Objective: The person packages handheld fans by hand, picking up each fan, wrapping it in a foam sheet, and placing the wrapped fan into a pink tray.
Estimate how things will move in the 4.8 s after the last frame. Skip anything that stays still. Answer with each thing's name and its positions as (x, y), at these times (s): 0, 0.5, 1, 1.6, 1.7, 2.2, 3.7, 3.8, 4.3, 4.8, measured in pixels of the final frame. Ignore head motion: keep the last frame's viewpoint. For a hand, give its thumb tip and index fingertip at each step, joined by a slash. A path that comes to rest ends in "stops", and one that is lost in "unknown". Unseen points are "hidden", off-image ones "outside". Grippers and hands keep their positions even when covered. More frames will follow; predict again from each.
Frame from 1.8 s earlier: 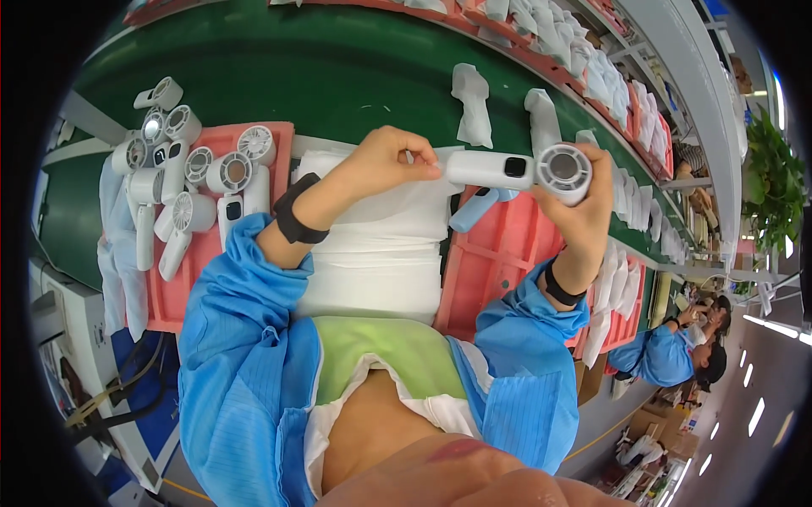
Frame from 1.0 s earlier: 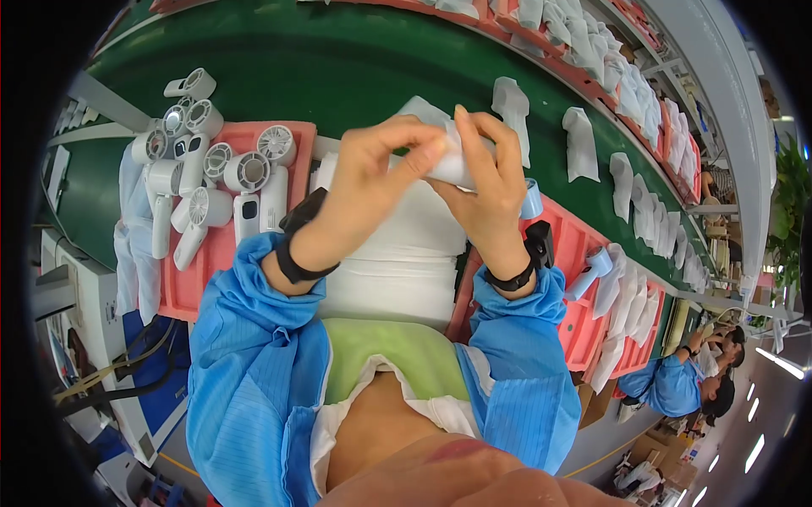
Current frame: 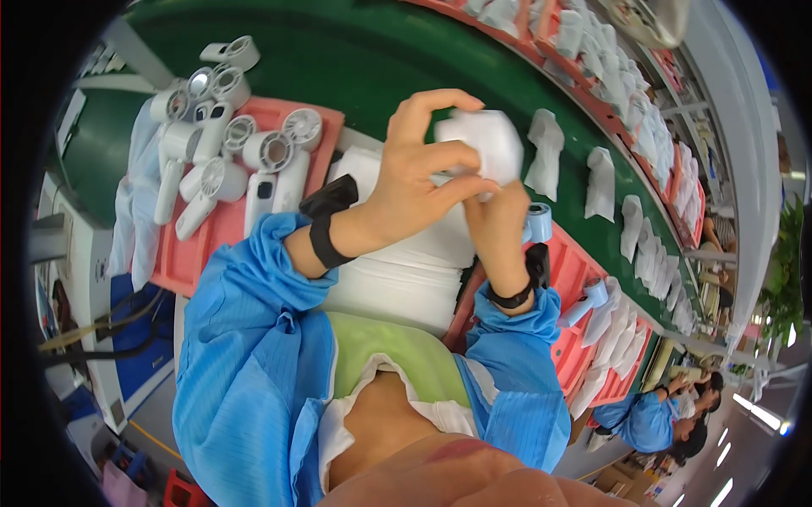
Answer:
white handheld fan: (482, 150) (496, 130) (514, 130) stops
white handheld fan: (264, 177) (264, 177) (272, 178) (565, 176) (589, 211) (477, 168) (506, 163) (508, 163) (496, 148) (500, 137)
white foam sleeve: (482, 150) (496, 130) (514, 130) stops
white foam sleeve: hidden hidden hidden (443, 214) (455, 209) (486, 136) (503, 158) (509, 161) (501, 149) (495, 131)
left hand: (484, 173)/(476, 154) (474, 210)/(469, 192) (447, 237)/(466, 236) (470, 203)/(467, 196) (475, 189)/(466, 189) (464, 139)/(468, 142) (480, 205)/(507, 184) (476, 201)/(503, 172) (467, 174)/(476, 134) (454, 117)/(441, 104)
right hand: (470, 179)/(478, 161) (497, 137)/(513, 133) (266, 178)/(287, 139) (554, 197)/(600, 160) (594, 234)/(636, 208) (460, 189)/(502, 135) (485, 172)/(521, 138) (483, 175)/(523, 148) (469, 184)/(496, 158) (479, 190)/(495, 155)

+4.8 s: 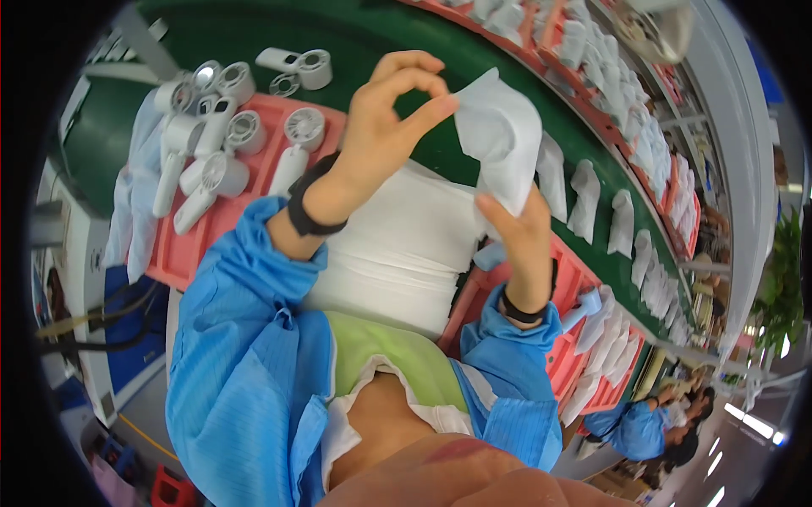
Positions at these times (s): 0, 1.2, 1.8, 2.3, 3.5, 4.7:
white handheld fan: (504, 146) (566, 182) stops
white handheld fan: (296, 150) (540, 158) (516, 176) (481, 170) (495, 155) (507, 138)
white foam sleeve: (501, 139) (566, 182) stops
white foam sleeve: hidden (446, 222) (430, 117) (435, 131) (495, 155) (507, 138)
left hand: (460, 124)/(448, 110) (477, 212)/(470, 204) (464, 127)/(467, 132) (461, 132)/(456, 130) (482, 178)/(478, 133) (467, 246)/(467, 227)
right hand: (480, 197)/(497, 163) (554, 196)/(591, 140) (514, 214)/(564, 172) (474, 202)/(525, 160) (469, 188)/(496, 158) (468, 133)/(497, 106)

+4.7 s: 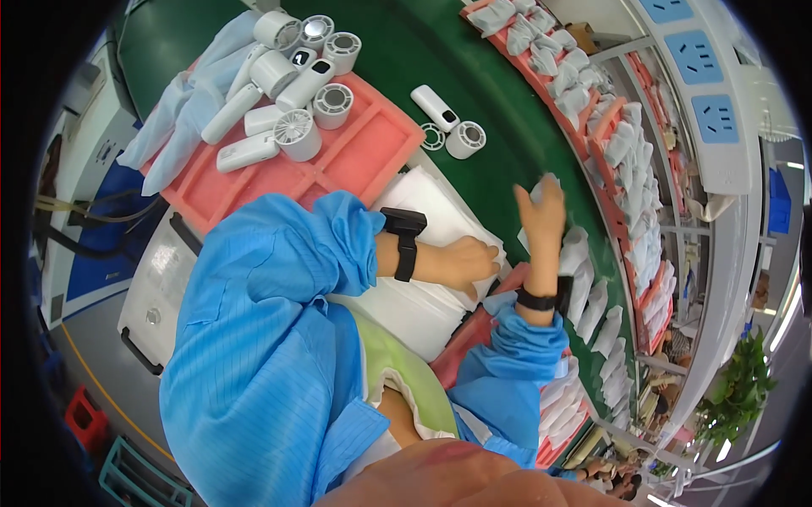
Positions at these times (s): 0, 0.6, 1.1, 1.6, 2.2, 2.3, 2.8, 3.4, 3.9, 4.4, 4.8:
white handheld fan: (542, 205) (575, 262) stops
white handheld fan: (449, 122) (586, 217) (562, 265) (573, 256) (571, 238) (575, 244) (523, 207) (556, 220) (559, 220) (557, 201) (540, 202)
white foam sleeve: (542, 205) (575, 262) stops
white foam sleeve: hidden (465, 261) (501, 243) (521, 210) (521, 178) (516, 186) (524, 172) (550, 212) (555, 219) (563, 203) (540, 202)
left hand: (474, 286)/(480, 270) (491, 261)/(488, 255) (531, 228)/(524, 226) (529, 182)/(515, 191) (526, 152)/(519, 152) (521, 158)/(516, 157) (505, 165)/(506, 164) (518, 253)/(544, 242) (535, 239)/(563, 205) (536, 184)/(537, 172) (499, 272)/(500, 261)
right hand: (509, 189)/(540, 174) (587, 247)/(607, 218) (544, 286)/(578, 259) (548, 277)/(589, 260) (534, 263)/(581, 249) (540, 268)/(586, 253) (497, 223)/(538, 209) (526, 225)/(576, 211) (506, 232)/(538, 210) (515, 233)/(536, 221) (524, 215)/(544, 200)

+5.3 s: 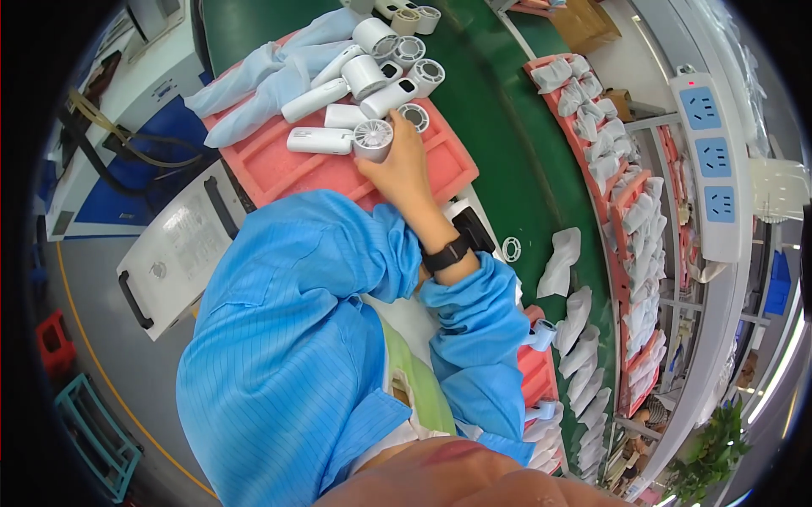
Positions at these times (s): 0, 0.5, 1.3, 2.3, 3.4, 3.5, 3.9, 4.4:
white handheld fan: (343, 141) (634, 308) (562, 259) (559, 260) (585, 248) (572, 250) (563, 259) (564, 256)
white foam sleeve: hidden (485, 289) (544, 229) (551, 253) (582, 248) (569, 250) (563, 260) (565, 256)
left hand: (495, 317)/(502, 306) (517, 297)/(517, 289) (555, 271)/(564, 266) (568, 262)/(589, 243) (577, 245)/(573, 227) (581, 235)/(573, 222) (580, 235)/(574, 226) (568, 214)/(578, 192)
right hand: (361, 157)/(389, 114) (619, 339)/(649, 321) (539, 260)/(590, 242) (505, 278)/(549, 238) (545, 263)/(569, 253) (547, 271)/(563, 259) (543, 282)/(557, 264) (563, 279)/(555, 267)

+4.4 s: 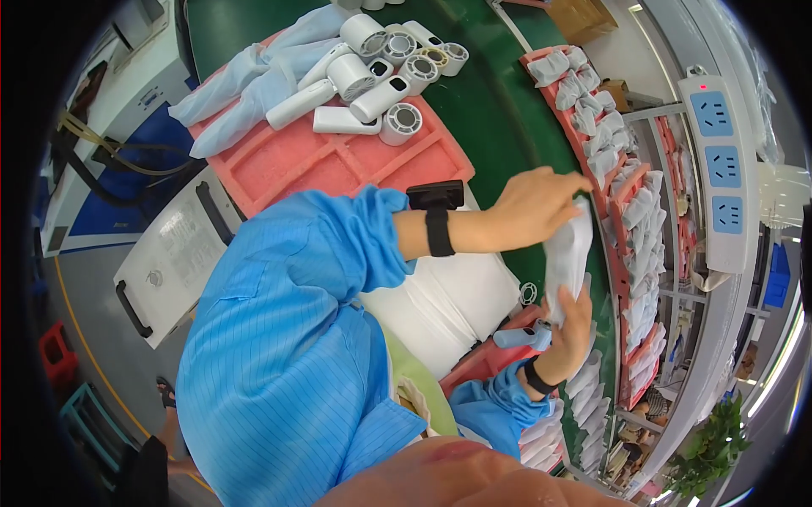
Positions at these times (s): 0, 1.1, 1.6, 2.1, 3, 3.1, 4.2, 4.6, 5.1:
white handheld fan: (567, 260) (599, 318) stops
white handheld fan: (397, 86) (471, 132) (593, 339) (596, 331) (590, 302) (590, 297) (574, 291) (576, 265) (581, 267)
white foam sleeve: (567, 260) (599, 318) stops
white foam sleeve: hidden hidden (485, 283) (463, 290) (523, 263) (529, 261) (561, 266) (563, 232) (579, 263)
left hand: (573, 221)/(584, 198) (470, 309)/(472, 295) (513, 293)/(514, 289) (480, 305)/(481, 296) (548, 256)/(543, 252) (553, 253)/(548, 249) (576, 253)/(570, 251) (568, 236)/(565, 232) (554, 286)/(584, 275)
right hand: (565, 284)/(558, 272) (481, 149)/(520, 115) (594, 356)/(621, 341) (591, 348)/(620, 334) (585, 319)/(615, 308) (584, 313)/(615, 305) (565, 307)/(607, 299) (557, 272)/(604, 271) (556, 262)/(594, 255)

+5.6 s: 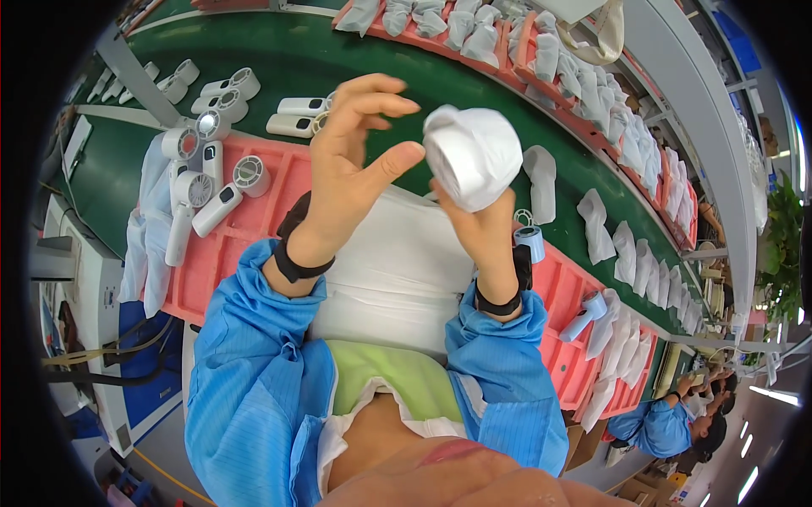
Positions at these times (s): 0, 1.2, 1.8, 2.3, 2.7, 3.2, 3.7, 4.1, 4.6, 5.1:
white handheld fan: (232, 194) (232, 194) (555, 160) (531, 217) (484, 185) (469, 162) (444, 160) (451, 138) (484, 148) (488, 160)
cream handheld fan: (302, 125) (302, 125) (302, 125) (302, 125) (302, 125) (302, 125) (302, 125) (302, 125) (302, 125) (384, 156)
white foam sleeve: hidden hidden (438, 248) (423, 236) (443, 187) (457, 158) (444, 160) (451, 138) (484, 147) (488, 160)
left hand: (439, 200)/(439, 145) (471, 263)/(472, 240) (464, 231)/(462, 227) (458, 207)/(451, 204) (448, 168)/(451, 167) (452, 208)/(474, 189) (440, 192)/(438, 131) (432, 166)/(423, 143) (421, 192)/(406, 175) (401, 213)/(402, 197)
right hand: (438, 191)/(451, 158) (278, 177)/(268, 132) (566, 187)/(602, 144) (550, 233)/(571, 192) (490, 209)/(513, 162) (460, 180)/(497, 128) (425, 200)/(446, 155) (441, 177)/(458, 155) (468, 160)/(488, 147) (405, 170)/(425, 141)

